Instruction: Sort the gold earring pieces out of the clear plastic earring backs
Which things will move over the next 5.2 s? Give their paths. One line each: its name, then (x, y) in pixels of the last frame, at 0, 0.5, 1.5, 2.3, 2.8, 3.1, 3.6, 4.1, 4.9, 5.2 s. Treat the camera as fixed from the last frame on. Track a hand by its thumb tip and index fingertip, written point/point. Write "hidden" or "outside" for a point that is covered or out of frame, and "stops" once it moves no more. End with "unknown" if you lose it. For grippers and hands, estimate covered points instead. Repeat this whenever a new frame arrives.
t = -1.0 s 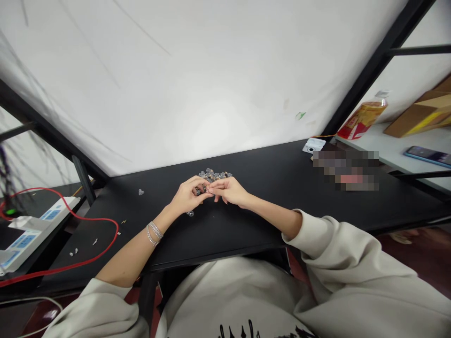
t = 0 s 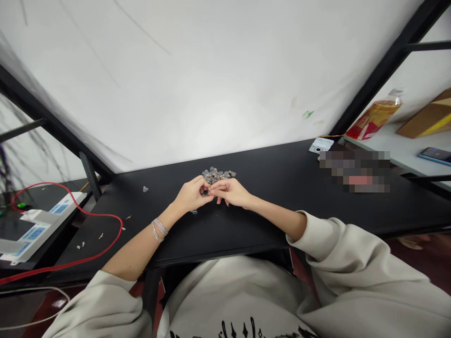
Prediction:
small clear plastic earring back: (194, 212) (194, 212) (194, 212) (194, 212) (199, 203) (208, 187) (205, 183) (207, 185) (205, 185) hidden
left hand: (212, 193)/(206, 191) (211, 195)/(205, 193) (199, 186)/(199, 182) (196, 186)/(196, 185) (197, 181)/(198, 180) (202, 180)/(202, 178) (206, 182)/(205, 180) (206, 184)/(206, 183) (210, 187)/(210, 179) (210, 189)/(209, 181)
right hand: (209, 192)/(209, 192) (210, 193)/(208, 194) (220, 175)/(220, 173) (217, 189)/(215, 186) (201, 205)/(199, 201) (210, 188)/(210, 184) (208, 187)/(207, 184) (209, 188)/(207, 185) (206, 185)/(205, 186) (239, 161)/(240, 161)

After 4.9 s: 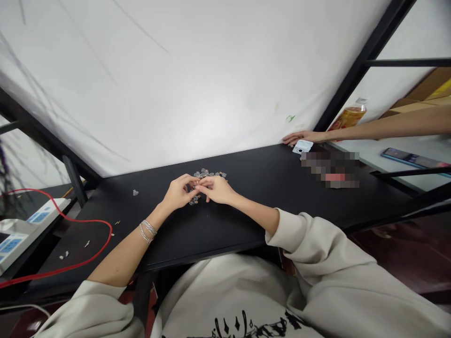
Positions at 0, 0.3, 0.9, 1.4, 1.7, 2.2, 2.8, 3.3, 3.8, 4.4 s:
right hand: (197, 187)/(197, 187) (229, 162)/(230, 163) (275, 154)/(283, 144) (275, 151)/(277, 149) (233, 156)/(233, 156) (209, 184)/(205, 182) (206, 189)/(204, 181) (206, 190)/(203, 182) (205, 192)/(203, 184) (217, 178)/(217, 175)

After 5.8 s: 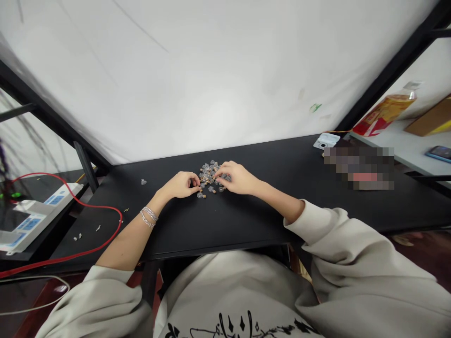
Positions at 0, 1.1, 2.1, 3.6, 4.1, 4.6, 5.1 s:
right hand: (218, 179)/(215, 178) (225, 174)/(222, 173) (236, 170)/(234, 168) (279, 192)/(277, 185) (231, 183)/(230, 179) (224, 181)/(224, 180) (221, 180)/(217, 175)

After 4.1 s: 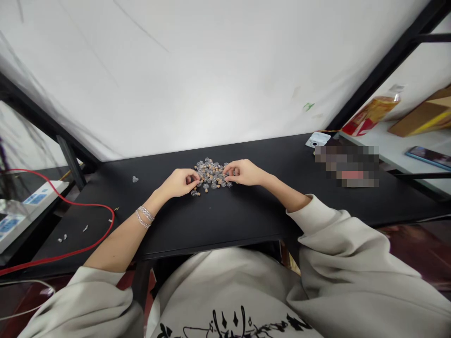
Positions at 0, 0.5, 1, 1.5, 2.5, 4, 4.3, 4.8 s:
pile of clear earring backs and gold pieces: (211, 175) (209, 175) (207, 175) (207, 174) (212, 175) (203, 180) stops
small clear plastic earring back: hidden hidden hidden hidden hidden (200, 153) (196, 165) (198, 165)
left hand: (197, 182)/(198, 181) (197, 182)/(199, 181) (197, 182)/(201, 179) (197, 182)/(203, 176) (195, 182)/(200, 178) (189, 167)/(188, 166) (196, 167)/(193, 166) (198, 168)/(195, 167)
right hand: (226, 180)/(225, 176) (218, 178)/(218, 177) (216, 177)/(211, 171) (219, 173)/(213, 170) (224, 159)/(217, 159) (201, 156)/(200, 154) (197, 167)/(199, 164) (198, 168)/(204, 166)

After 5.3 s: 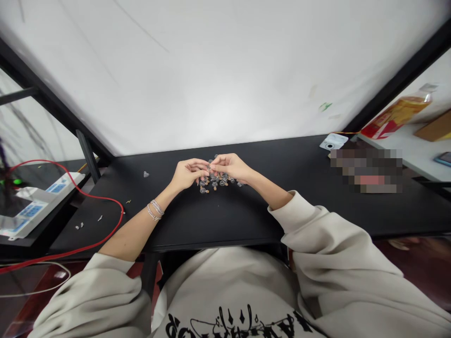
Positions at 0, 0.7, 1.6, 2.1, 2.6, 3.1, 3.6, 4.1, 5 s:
left hand: (210, 173)/(209, 165) (207, 171)/(209, 166) (208, 172)/(208, 162) (205, 169)/(206, 162) (206, 172)/(209, 169) (199, 188)/(201, 187) (201, 178)/(203, 178) (205, 169)/(203, 167) (207, 166)/(205, 164)

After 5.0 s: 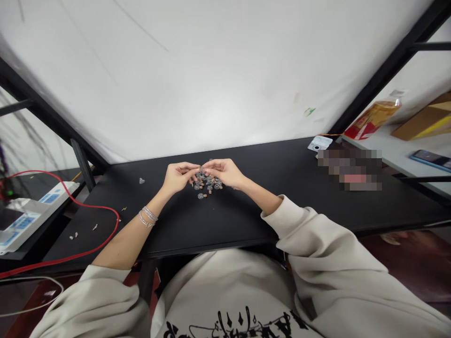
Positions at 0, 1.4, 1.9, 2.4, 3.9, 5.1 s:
left hand: (201, 170)/(200, 169) (199, 177)/(201, 173) (200, 180)/(200, 174) (193, 183)/(196, 176) (202, 172)/(200, 171) (201, 172)/(202, 172)
right hand: (204, 172)/(202, 168) (213, 170)/(209, 168) (207, 172)/(202, 171) (207, 173)/(203, 177) (205, 172)/(203, 172) (205, 169)/(205, 168)

